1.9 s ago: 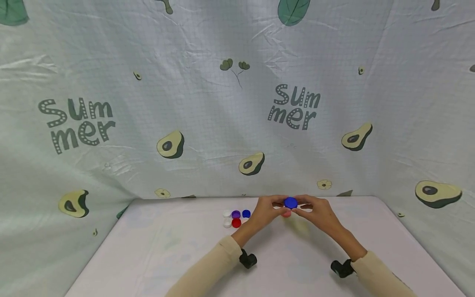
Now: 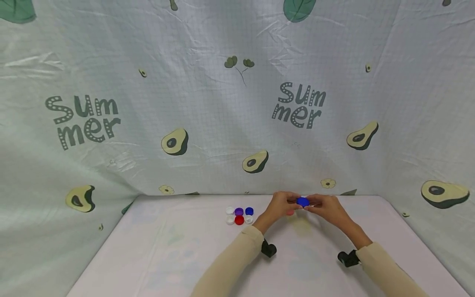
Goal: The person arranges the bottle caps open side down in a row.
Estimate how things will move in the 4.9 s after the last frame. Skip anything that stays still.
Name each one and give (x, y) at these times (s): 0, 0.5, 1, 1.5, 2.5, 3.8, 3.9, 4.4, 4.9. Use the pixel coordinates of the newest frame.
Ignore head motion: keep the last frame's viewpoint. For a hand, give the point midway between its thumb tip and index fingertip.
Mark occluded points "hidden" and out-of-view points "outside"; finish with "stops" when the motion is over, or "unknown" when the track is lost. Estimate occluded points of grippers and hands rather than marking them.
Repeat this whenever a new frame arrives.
left hand: (298, 202) (298, 202) (296, 206) (296, 211) (281, 207) (224, 217) stops
right hand: (302, 204) (301, 203) (300, 206) (300, 212) (302, 210) (237, 216) (234, 217) (231, 220) (230, 220)

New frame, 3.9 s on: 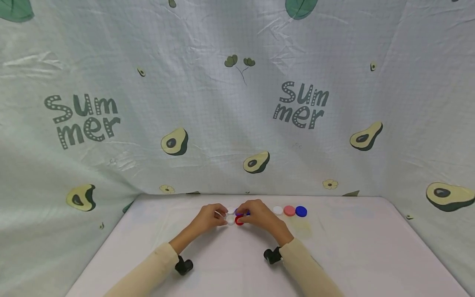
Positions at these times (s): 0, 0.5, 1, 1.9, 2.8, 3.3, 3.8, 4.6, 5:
white bottle cap with blue logo: (230, 220) (230, 219) (230, 219) (230, 218) (230, 209) (232, 204) (237, 200) (257, 192) (265, 191)
left hand: (224, 218) (224, 220) (225, 220) (225, 219) (226, 211) (227, 207) (231, 201) (253, 194) (260, 192)
right hand: (234, 218) (230, 221) (230, 221) (229, 219) (229, 211) (230, 206) (238, 204) (256, 194) (265, 192)

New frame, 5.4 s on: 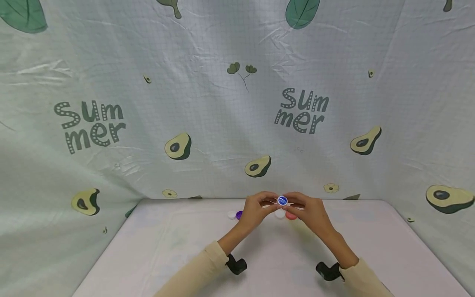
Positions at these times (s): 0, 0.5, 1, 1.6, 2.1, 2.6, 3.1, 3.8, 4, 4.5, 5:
white bottle cap with blue logo: (282, 200) (301, 206) (310, 208) (316, 209) (315, 207) (314, 207) (317, 206) (314, 207) (314, 208) (314, 209) (313, 213)
left hand: (277, 202) (296, 206) (305, 208) (310, 208) (311, 206) (310, 206) (313, 205) (310, 208) (310, 209) (309, 209) (308, 213)
right hand: (280, 203) (298, 208) (307, 211) (313, 210) (314, 208) (313, 208) (314, 207) (312, 208) (312, 209) (312, 210) (312, 214)

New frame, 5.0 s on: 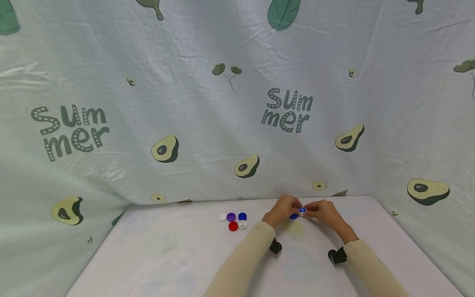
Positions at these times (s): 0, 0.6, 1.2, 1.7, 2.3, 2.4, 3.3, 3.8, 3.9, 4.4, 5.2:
left hand: (298, 210) (296, 210) (262, 208) (230, 216) (222, 224) (222, 225) (225, 228) (227, 228) (227, 228) (225, 227) (226, 223)
right hand: (301, 211) (301, 213) (295, 215) (262, 220) (235, 223) (233, 224) (232, 227) (232, 228) (232, 228) (231, 226) (231, 224)

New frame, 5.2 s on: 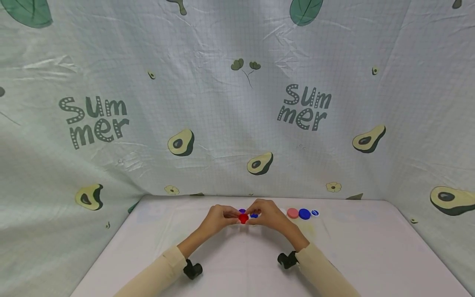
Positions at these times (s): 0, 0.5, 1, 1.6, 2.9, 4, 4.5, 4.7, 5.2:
red bottle cap: (243, 218) (246, 217) (253, 217) (263, 215) (281, 203) (296, 204) (303, 203) (304, 203) (307, 227)
left hand: (238, 218) (241, 218) (248, 217) (258, 216) (276, 205) (292, 205) (298, 203) (300, 204) (302, 226)
right hand: (243, 219) (244, 218) (252, 218) (261, 216) (280, 205) (295, 207) (303, 206) (304, 207) (306, 230)

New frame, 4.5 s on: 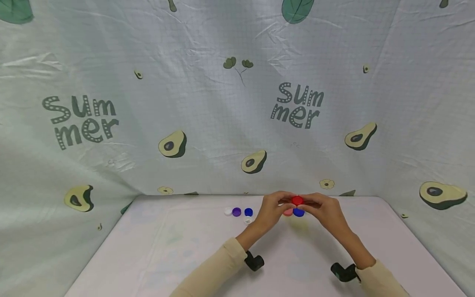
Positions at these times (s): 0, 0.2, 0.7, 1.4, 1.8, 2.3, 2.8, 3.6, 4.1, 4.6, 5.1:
red bottle cap: (298, 200) (299, 201) (301, 224) (306, 228) (315, 229) (321, 230) (327, 232) (326, 232) (324, 234) stops
left hand: (293, 201) (294, 201) (297, 223) (302, 227) (310, 227) (317, 230) (321, 231) (319, 232) (318, 235) (305, 231) (263, 234)
right hand: (297, 204) (298, 204) (301, 227) (305, 229) (314, 230) (321, 231) (325, 233) (323, 234) (322, 236) (312, 229) (276, 231)

